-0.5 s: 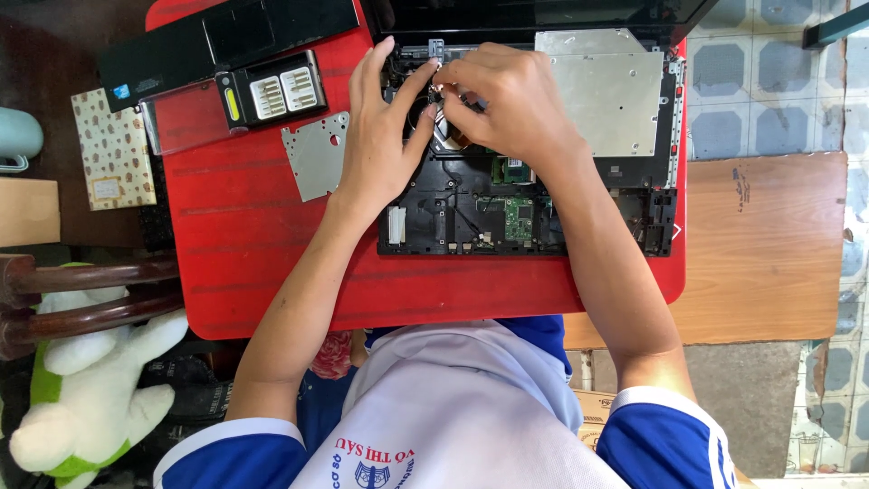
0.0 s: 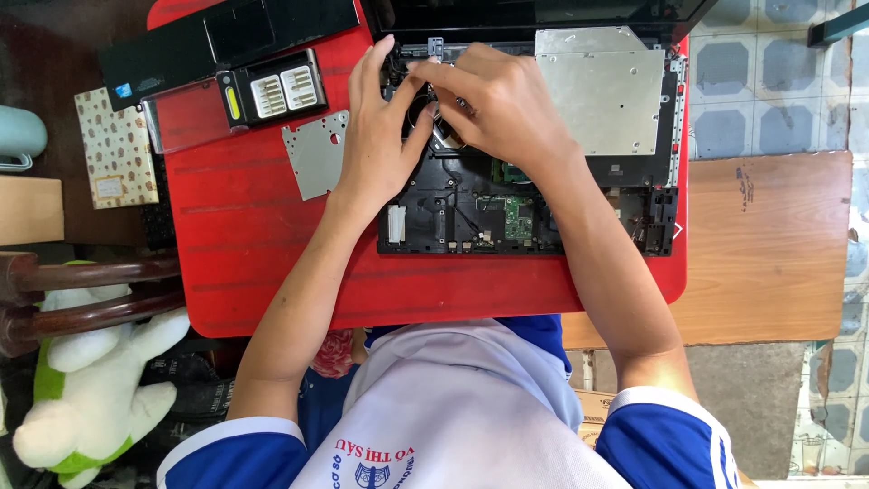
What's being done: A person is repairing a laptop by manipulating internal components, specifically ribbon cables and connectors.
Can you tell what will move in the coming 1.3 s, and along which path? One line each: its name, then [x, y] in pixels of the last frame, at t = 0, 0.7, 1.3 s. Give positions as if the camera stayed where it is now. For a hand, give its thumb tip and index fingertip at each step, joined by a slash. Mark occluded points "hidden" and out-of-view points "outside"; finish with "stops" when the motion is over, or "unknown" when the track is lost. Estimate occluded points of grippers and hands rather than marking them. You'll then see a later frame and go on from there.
orange ribbon cable: [458, 82] [485, 74] [487, 64]
left hand: [426, 103]/[425, 66] [447, 110]/[448, 69] [494, 161]/[501, 95]
right hand: [448, 84]/[418, 65] [531, 48]/[531, 53] [524, 67]/[517, 64]

